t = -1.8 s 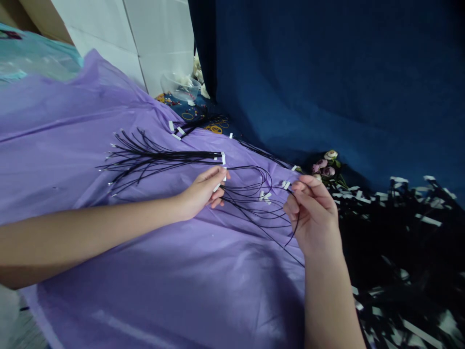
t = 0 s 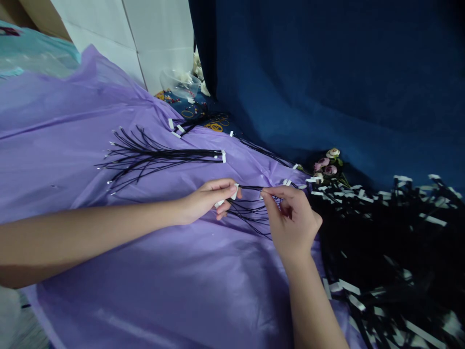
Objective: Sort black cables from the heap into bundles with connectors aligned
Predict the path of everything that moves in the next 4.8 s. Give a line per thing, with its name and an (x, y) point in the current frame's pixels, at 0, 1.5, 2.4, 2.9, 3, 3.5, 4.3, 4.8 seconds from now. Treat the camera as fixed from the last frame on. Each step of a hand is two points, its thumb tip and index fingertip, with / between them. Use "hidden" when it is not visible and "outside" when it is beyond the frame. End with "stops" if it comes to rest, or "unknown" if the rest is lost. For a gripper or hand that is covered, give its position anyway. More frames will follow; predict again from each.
right hand: (268, 194)/(270, 192) (266, 201)/(259, 207) (262, 201)/(255, 205) (260, 202)/(252, 210) (259, 203)/(252, 211) (259, 204)/(250, 213) (258, 205)/(250, 214) (251, 204)/(245, 214)

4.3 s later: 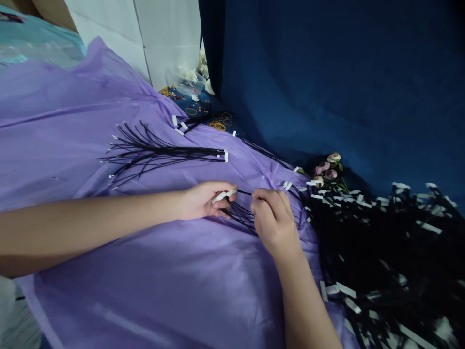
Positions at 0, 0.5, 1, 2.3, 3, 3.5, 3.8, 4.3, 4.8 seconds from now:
black cable bunch with white connectors: (243, 210) (239, 209) (239, 212) (245, 200) (251, 203) (254, 206) (253, 205) (248, 206) (249, 206)
left hand: (237, 188)/(232, 199) (238, 187)/(233, 198) (241, 191)/(235, 204) (237, 177)/(237, 190) (237, 181)/(237, 194) (241, 187)/(236, 199) (240, 186)/(239, 199) (241, 190)/(240, 201) (241, 191)/(242, 203)
right hand: (260, 205)/(252, 213) (253, 203)/(247, 214) (249, 203)/(243, 204) (258, 199)/(263, 193) (298, 192)/(317, 188) (329, 186)/(338, 187) (278, 193)/(280, 196) (258, 200)/(257, 205) (257, 201)/(257, 204)

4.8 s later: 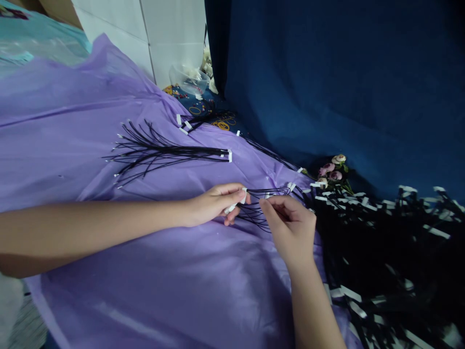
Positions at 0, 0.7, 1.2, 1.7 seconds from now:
left hand: (247, 192)/(247, 204) (248, 198)/(245, 209) (248, 201)/(244, 211) (249, 200)/(240, 211)
right hand: (263, 202)/(263, 206) (258, 201)/(258, 206) stops

